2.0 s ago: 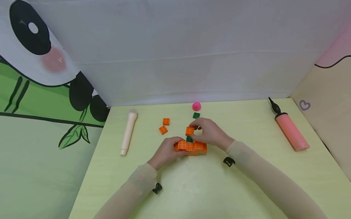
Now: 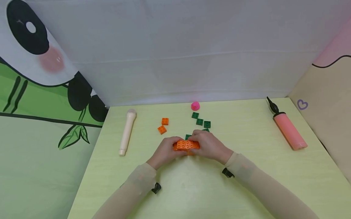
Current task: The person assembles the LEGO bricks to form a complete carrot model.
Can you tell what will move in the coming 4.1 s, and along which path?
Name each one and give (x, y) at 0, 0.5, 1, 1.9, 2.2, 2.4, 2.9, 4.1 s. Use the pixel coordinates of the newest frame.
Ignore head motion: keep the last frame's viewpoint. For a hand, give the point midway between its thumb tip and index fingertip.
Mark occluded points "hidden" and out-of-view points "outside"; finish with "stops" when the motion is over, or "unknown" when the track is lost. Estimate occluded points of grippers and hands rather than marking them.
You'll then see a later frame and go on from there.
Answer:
left hand: (182, 148) (182, 149) (182, 149) (182, 149) (182, 149) (182, 149) (181, 148) (160, 128)

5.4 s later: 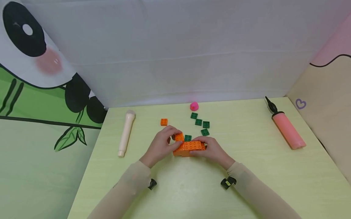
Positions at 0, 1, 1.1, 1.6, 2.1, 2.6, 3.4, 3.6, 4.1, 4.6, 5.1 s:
small orange LEGO brick: (179, 137) (184, 143) (184, 143) (184, 144) (183, 143) hidden hidden hidden hidden hidden hidden
small orange LEGO brick: (164, 122) (164, 122) (164, 122) (164, 122) (164, 122) (164, 122) (163, 122) (163, 122) (165, 123) (181, 128) (192, 139)
left hand: (178, 139) (182, 144) (182, 144) (182, 145) (183, 145) (178, 137) (159, 120) (160, 121) (163, 123) (179, 129) (190, 141)

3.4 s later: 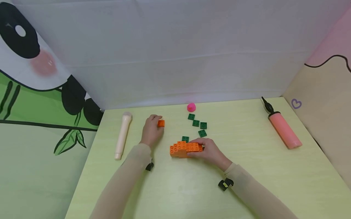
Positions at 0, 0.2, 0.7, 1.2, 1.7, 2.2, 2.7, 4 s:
small orange LEGO brick: (161, 123) (161, 123) (163, 125) (179, 129) (191, 141) (191, 144) (191, 144) hidden
left hand: (157, 122) (158, 122) (161, 125) (177, 130) (189, 143) stops
right hand: (183, 149) (183, 149) (183, 149) (183, 149) (184, 150) (184, 150) (184, 150) (200, 136)

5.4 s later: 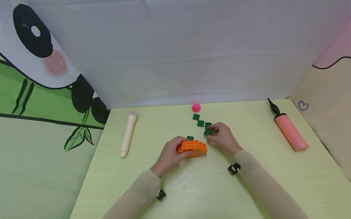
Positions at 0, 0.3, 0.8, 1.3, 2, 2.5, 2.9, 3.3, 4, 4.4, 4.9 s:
small green LEGO brick: (208, 132) (205, 132) (202, 140) (200, 142) (199, 143) (199, 144) (200, 143) (200, 143) (203, 146) stops
left hand: (186, 147) (186, 147) (186, 147) (186, 147) (186, 147) (186, 147) (186, 147) (186, 147) (184, 136) (187, 139) (181, 139)
right hand: (202, 133) (200, 133) (196, 137) (193, 140) (191, 141) (191, 141) (191, 141) (189, 145) (192, 149) stops

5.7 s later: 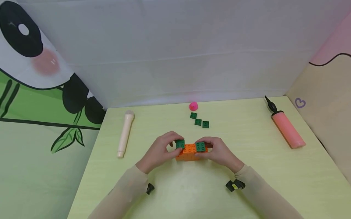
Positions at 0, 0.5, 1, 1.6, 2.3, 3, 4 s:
orange LEGO carrot body: (190, 153) (190, 153) (191, 153) (191, 153) (191, 153) (194, 154) (198, 154)
small green LEGO brick: (201, 147) (201, 146) (200, 147) (201, 147) (201, 147) (204, 148) (208, 148)
small green LEGO brick: (180, 144) (182, 147) (183, 148) (183, 148) (184, 148) (186, 148) (190, 149)
left hand: (178, 144) (180, 148) (181, 149) (181, 149) (182, 150) (184, 132) (194, 126)

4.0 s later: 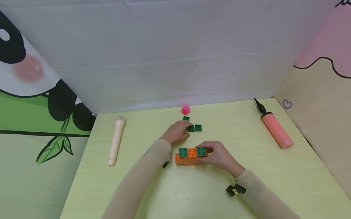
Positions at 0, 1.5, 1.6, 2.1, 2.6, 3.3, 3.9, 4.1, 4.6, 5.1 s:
orange LEGO carrot body: (191, 158) (190, 157) (190, 157) (189, 157) (188, 156) (189, 157) (189, 157) (189, 156) (188, 156) (187, 151)
small green LEGO brick: (201, 151) (201, 151) (201, 151) (199, 150) (198, 149) (198, 148) (198, 148) (198, 148) (197, 148) (195, 142)
small green LEGO brick: (183, 153) (183, 152) (182, 152) (181, 151) (179, 148) (180, 149) (180, 149) (180, 149) (179, 149) (178, 144)
small green LEGO brick: (191, 128) (182, 135) (181, 135) (179, 136) (187, 143) (189, 148) (189, 148) (188, 149) (188, 149) (187, 143)
left hand: (186, 130) (179, 135) (178, 135) (177, 138) (184, 145) (186, 149) (186, 150) (185, 150) (185, 150) (183, 145)
right hand: (190, 155) (189, 154) (189, 154) (188, 153) (187, 152) (186, 152) (187, 152) (187, 151) (186, 151) (184, 146)

